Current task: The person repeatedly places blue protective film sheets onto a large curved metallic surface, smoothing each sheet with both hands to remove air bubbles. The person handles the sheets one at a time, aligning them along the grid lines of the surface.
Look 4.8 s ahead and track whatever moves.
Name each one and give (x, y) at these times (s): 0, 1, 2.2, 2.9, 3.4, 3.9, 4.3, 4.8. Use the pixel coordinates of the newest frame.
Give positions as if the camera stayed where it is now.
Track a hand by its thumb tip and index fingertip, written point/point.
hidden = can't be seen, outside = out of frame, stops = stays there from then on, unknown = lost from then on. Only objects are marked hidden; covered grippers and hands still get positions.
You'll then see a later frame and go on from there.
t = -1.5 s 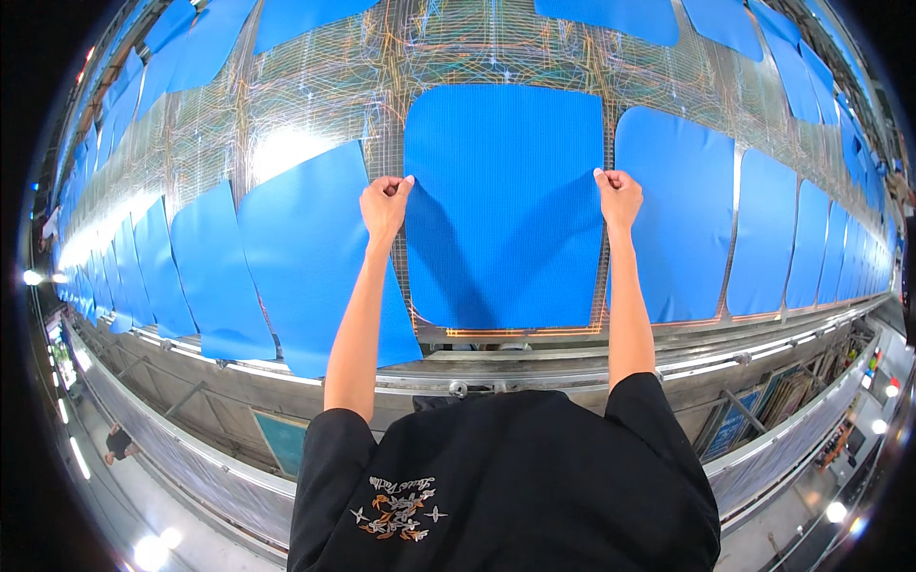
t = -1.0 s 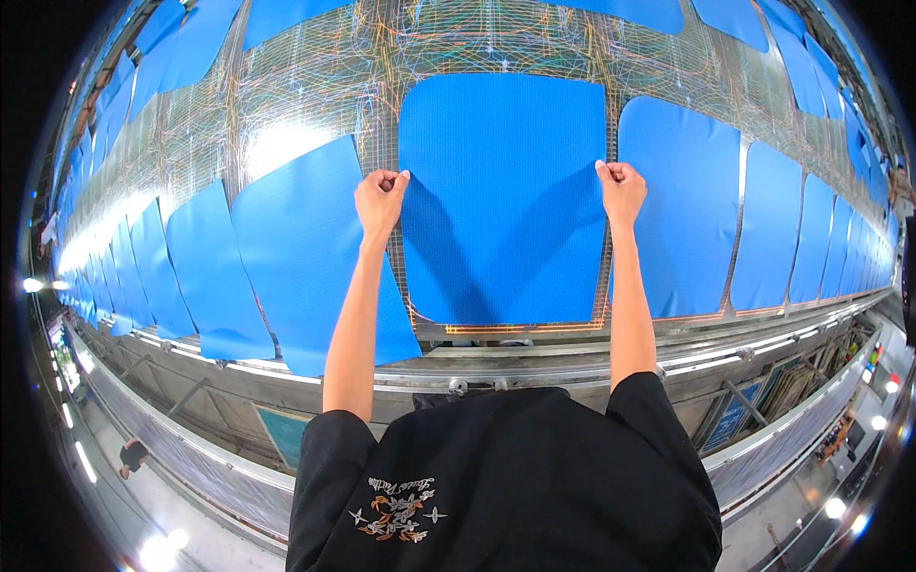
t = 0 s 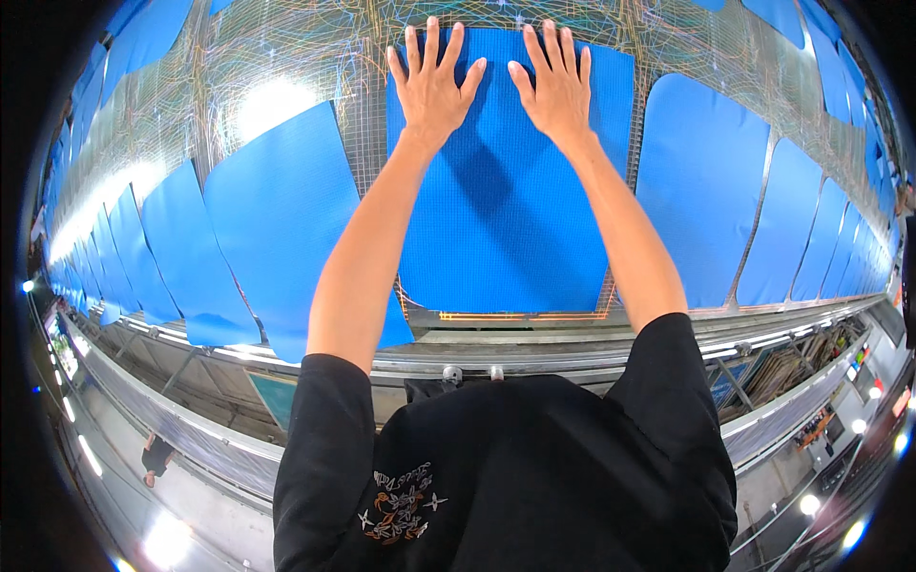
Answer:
blue film sheet: (510, 174) (510, 174) (507, 167) (517, 205) (508, 178) stops
left hand: (477, 63)/(457, 27) (482, 152)/(469, 112) (489, 291)/(496, 257) (468, 173)/(464, 134) (559, 338)/(577, 306) (474, 156)/(462, 115) (483, 236)/(466, 196) (478, 297)/(474, 264)
right hand: (511, 69)/(528, 33) (514, 193)/(531, 151) (589, 295)/(610, 289) (586, 309)/(583, 334) (605, 300)/(601, 317) (474, 166)/(511, 121) (538, 232)/(585, 212) (563, 280)/(602, 262)

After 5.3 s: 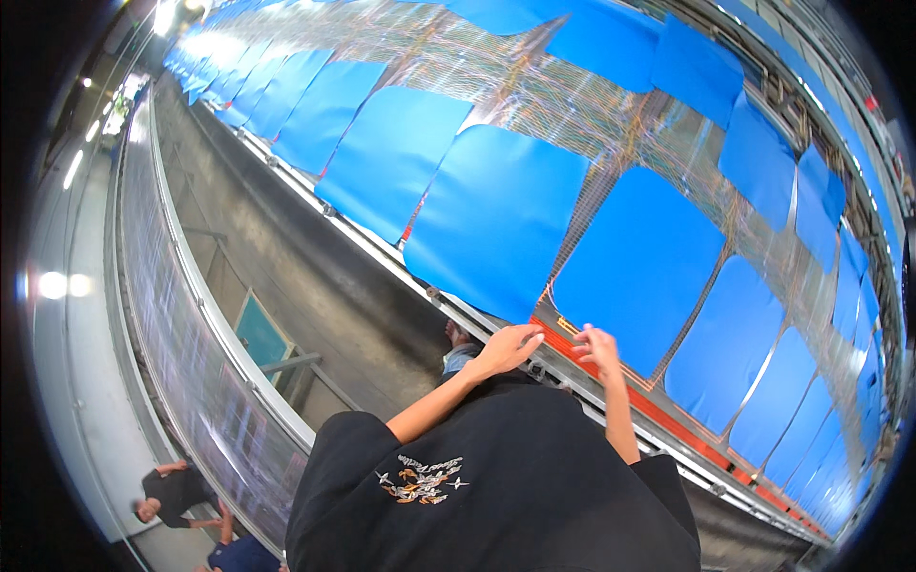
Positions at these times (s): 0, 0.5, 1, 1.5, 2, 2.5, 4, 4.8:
blue film sheet: (494, 217) (504, 213) (507, 201) (554, 265) (517, 231) (564, 97) (529, 192) (531, 194)
left hand: (540, 339)/(540, 329) (425, 304)/(435, 302) (438, 233)/(456, 250) (474, 278)/(488, 307) (436, 177)/(452, 184) (471, 23)/(476, 44) (451, 187)/(446, 190) (448, 189)/(441, 192)
right hand: (587, 328)/(580, 338) (548, 277)/(548, 288) (539, 303)/(556, 288) (624, 293)/(657, 268) (660, 348)/(661, 327) (691, 144)/(692, 149) (567, 259)/(569, 263) (563, 258)/(565, 266)

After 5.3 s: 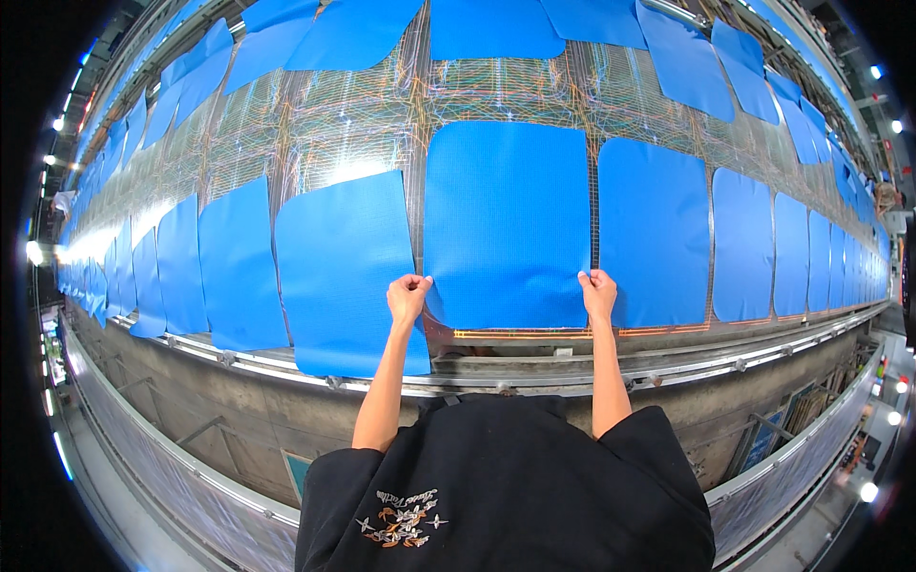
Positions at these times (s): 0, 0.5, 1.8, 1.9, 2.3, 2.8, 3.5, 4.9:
right hand: (581, 272)/(585, 275) (581, 273)/(585, 276) (585, 282)/(591, 289) (585, 282)/(591, 288) (586, 282)/(591, 288) (585, 282)/(591, 288) (583, 272)/(588, 278) (586, 282)/(596, 292)

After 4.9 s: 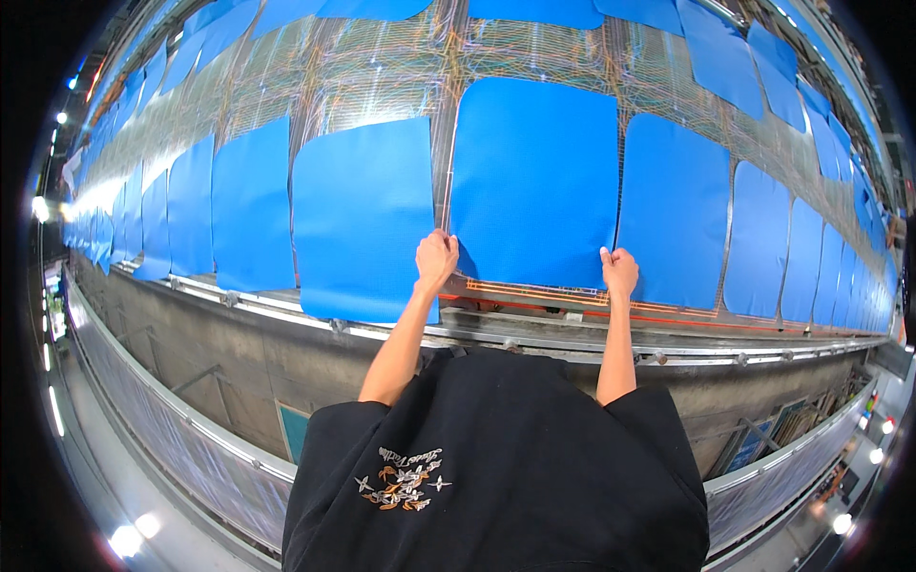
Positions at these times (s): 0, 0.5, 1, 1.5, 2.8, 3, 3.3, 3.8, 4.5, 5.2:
blue film sheet: (535, 183) (646, 52) (554, 128) (535, 186) (532, 188) (531, 185) stops
left hand: (455, 235)/(450, 242) outside (442, 174)/(437, 192) (442, 234)/(439, 236) (445, 235)/(439, 228) (453, 192)/(444, 182) (457, 132)/(450, 132) (453, 127)/(447, 134) stops
right hand: (603, 250)/(611, 261) (785, 74)/(769, 57) (637, 202)/(634, 199) (605, 247)/(606, 249) (602, 250)/(607, 244) (604, 215)/(612, 206) (606, 150)/(616, 151) (610, 143)/(613, 149) stops

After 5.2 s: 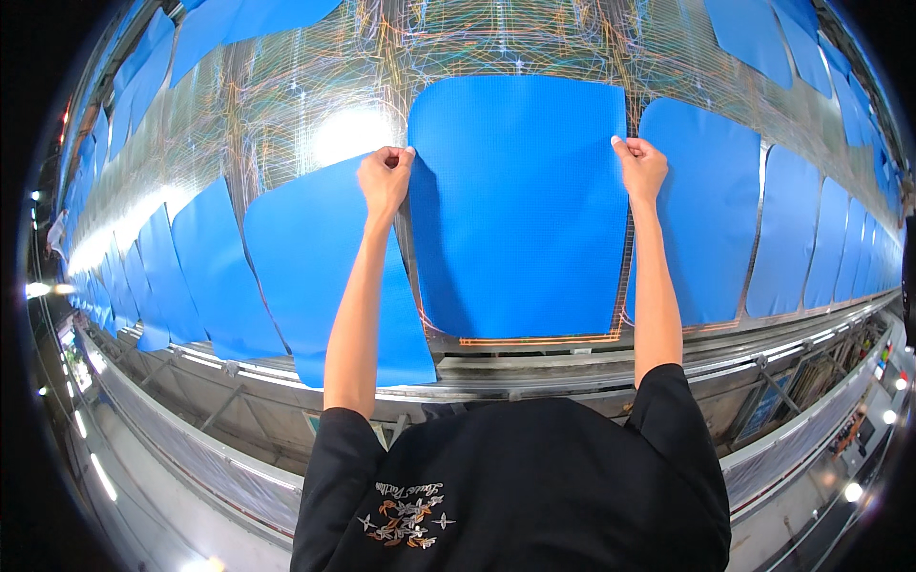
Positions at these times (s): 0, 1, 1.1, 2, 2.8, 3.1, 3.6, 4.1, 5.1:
left hand: (409, 149)/(403, 157) (421, 168)/(406, 186) (420, 202)/(407, 217) (430, 301)/(427, 305) (427, 298)/(424, 303) (427, 297)/(423, 302) (452, 301)/(426, 286) (500, 178)/(465, 141) unknown
right hand: (615, 137)/(622, 143) (612, 157)/(627, 172) (611, 189)/(627, 205) (605, 305)/(610, 308) (603, 305)/(608, 309) (602, 305)/(608, 309) (603, 309)/(619, 317) (603, 315)/(620, 324) (523, 107)/(528, 69)

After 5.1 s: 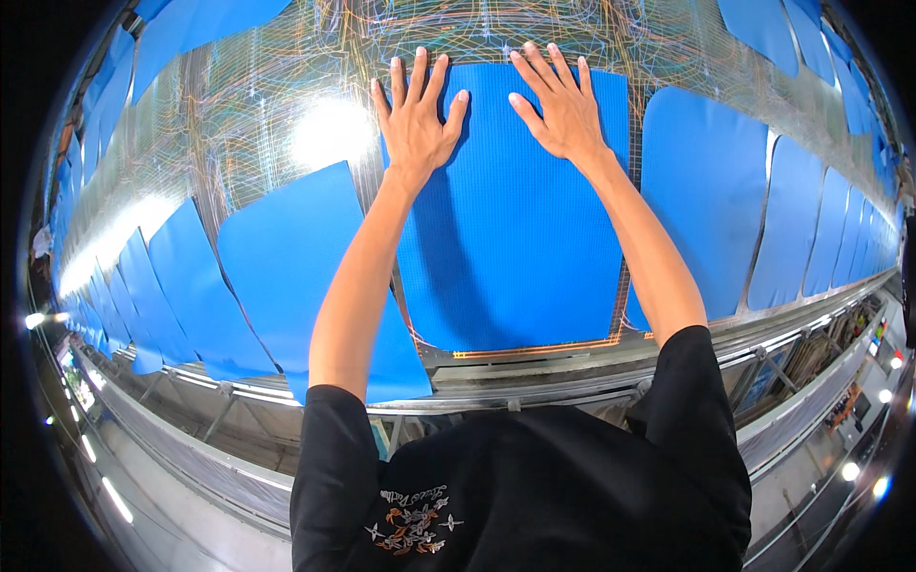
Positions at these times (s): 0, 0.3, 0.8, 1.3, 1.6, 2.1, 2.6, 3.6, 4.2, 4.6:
right hand: (513, 99)/(518, 55) (482, 207)/(500, 157) (586, 115)/(619, 87) (567, 305)/(602, 283) (570, 322)/(606, 304) (572, 323)/(606, 305) (500, 281)/(528, 234) (560, 113)/(585, 77) (566, 315)/(605, 294) (570, 317)/(582, 303)

